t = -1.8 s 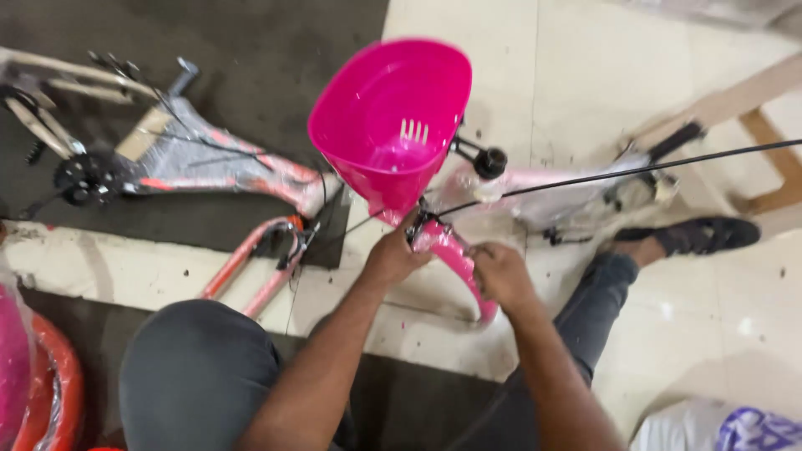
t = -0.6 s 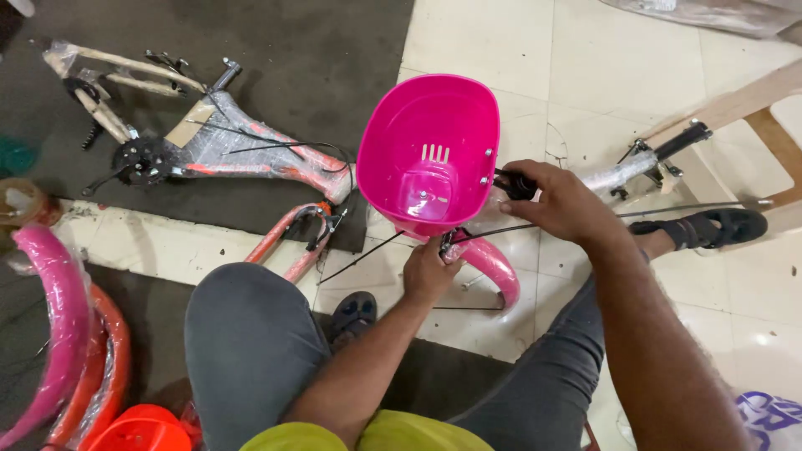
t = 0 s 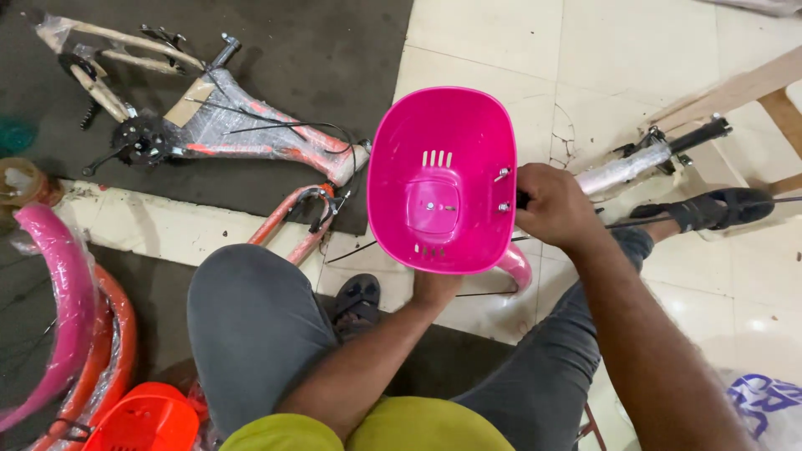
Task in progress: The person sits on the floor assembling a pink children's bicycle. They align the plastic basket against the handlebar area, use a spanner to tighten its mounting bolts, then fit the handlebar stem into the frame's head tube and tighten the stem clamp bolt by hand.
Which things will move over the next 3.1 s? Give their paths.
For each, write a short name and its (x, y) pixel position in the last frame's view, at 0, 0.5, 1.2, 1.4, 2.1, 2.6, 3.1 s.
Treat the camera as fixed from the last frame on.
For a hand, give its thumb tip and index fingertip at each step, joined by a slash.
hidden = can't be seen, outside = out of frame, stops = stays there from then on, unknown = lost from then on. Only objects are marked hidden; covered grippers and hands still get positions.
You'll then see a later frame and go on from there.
pink plastic basket: (441, 179) (404, 182) (409, 169) (405, 172) (405, 132) (397, 133) (388, 146)
left hand: (465, 259)/(464, 243) (441, 259)/(438, 239) (429, 236)/(406, 215) (367, 217)/(363, 206) (350, 193)/(328, 152) (446, 231)/(427, 202) (451, 231)/(435, 200)
right hand: (495, 208)/(507, 192) (478, 191)/(478, 180) (494, 187)/(514, 137) (485, 212)/(499, 163) (476, 176)/(491, 158) (475, 175)/(490, 159) (469, 178)/(487, 163)

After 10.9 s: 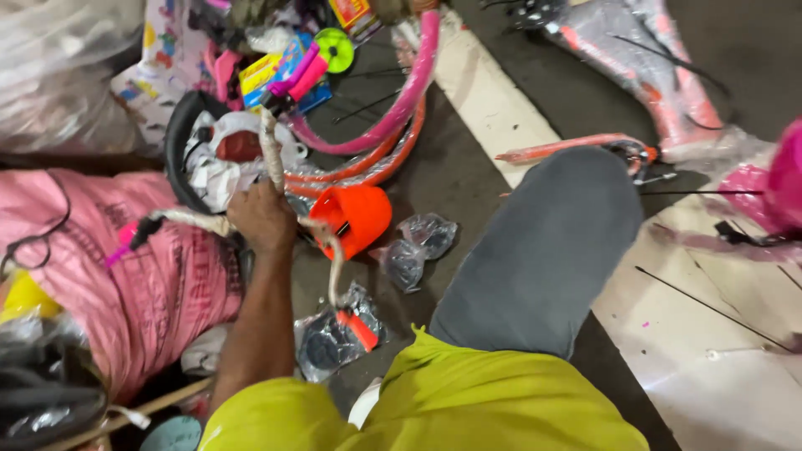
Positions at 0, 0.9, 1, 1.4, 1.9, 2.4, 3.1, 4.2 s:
handlebar with pink grips and black stem: (257, 219) hidden hidden outside outside outside outside outside
right hand: (742, 215)/(760, 192) outside outside outside outside outside outside outside

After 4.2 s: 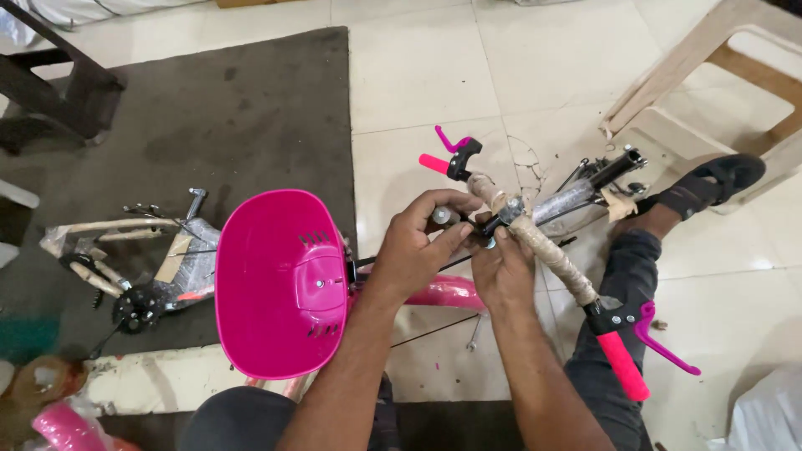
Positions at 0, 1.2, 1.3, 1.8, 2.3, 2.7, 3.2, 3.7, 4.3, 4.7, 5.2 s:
handlebar with pink grips and black stem: (506, 210) (650, 340) (639, 335) (589, 350) (546, 340) (541, 320) (537, 328) (537, 335) (540, 341) (538, 344) (562, 328)
left hand: (467, 229)/(467, 201) (510, 306)/(513, 285) (493, 333)/(508, 310) (493, 372)/(480, 343) (433, 316)/(464, 301) (419, 301)/(449, 285) (427, 307)/(444, 289) (461, 310)/(464, 296) (485, 320)/(485, 298) (482, 318)/(480, 296) (467, 313)/(473, 292)
right hand: (497, 230)/(502, 204) (621, 358)/(655, 338) (609, 351)/(646, 335) (558, 364)/(598, 342) (524, 356)/(550, 341) (514, 360)/(515, 337) (534, 345)/(517, 333) (518, 356)/(515, 335) (514, 360)/(496, 353) (513, 365)/(497, 361) (573, 364)/(564, 354)

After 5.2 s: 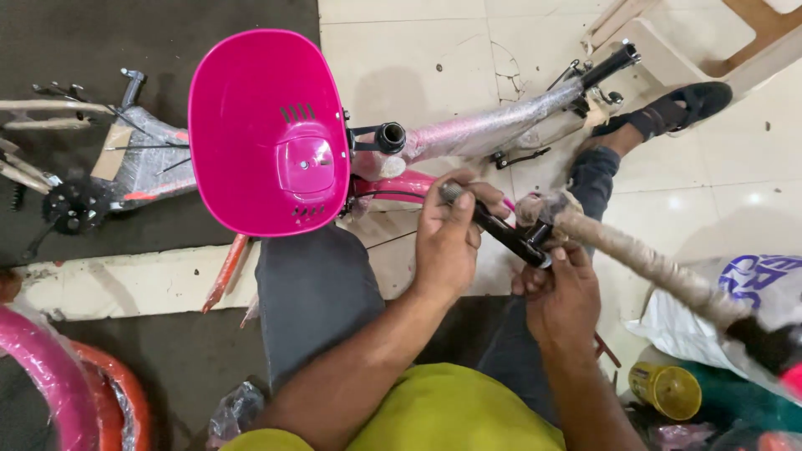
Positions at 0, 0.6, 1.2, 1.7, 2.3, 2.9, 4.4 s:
handlebar with pink grips and black stem: (554, 213) (551, 198) (547, 267) (550, 229) (533, 192) (506, 179) (484, 159)
left hand: (467, 195)/(472, 177) (444, 170)/(459, 178) (476, 218)/(474, 221) (508, 273)/(487, 256) (497, 242)/(482, 234) (484, 230)/(465, 223) (471, 215)/(456, 206)
right hand: (555, 250)/(547, 242) (538, 233)/(536, 224) (588, 249)/(579, 243) (554, 251)/(552, 241) (512, 229)/(509, 205) (489, 222)/(483, 186) (463, 193)/(516, 156)

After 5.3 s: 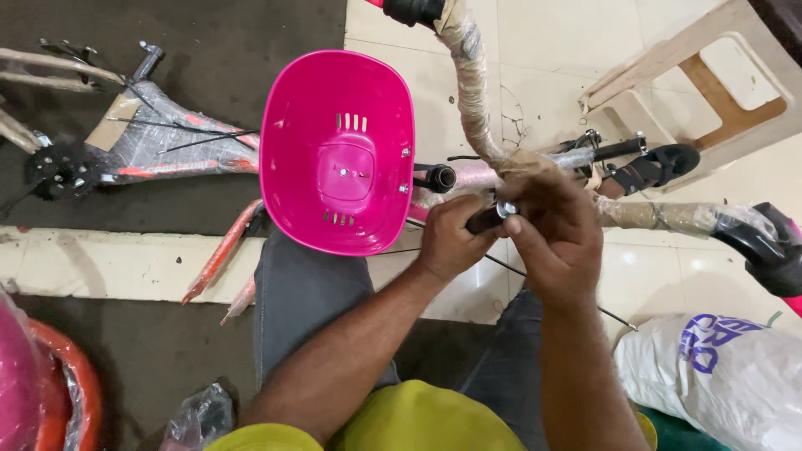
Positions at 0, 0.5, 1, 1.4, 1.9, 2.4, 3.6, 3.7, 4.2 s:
handlebar with pink grips and black stem: (531, 173) (530, 176) (528, 177) (532, 181) (527, 176) (538, 183) stops
left hand: (512, 224)/(489, 212) (499, 228)/(474, 224) (498, 227)/(470, 226) (510, 234)/(472, 226) (500, 228)/(469, 224) (496, 230)/(474, 226) (496, 231)/(474, 224) (496, 227)/(475, 224) (503, 231)/(472, 227)
right hand: (509, 220)/(557, 167) (498, 231)/(537, 203) (493, 243)/(552, 192) (497, 239)/(511, 197) (495, 235)/(521, 204) (506, 241)/(504, 213) (499, 247)/(504, 220) (495, 245)/(507, 222) (499, 237)/(523, 223)

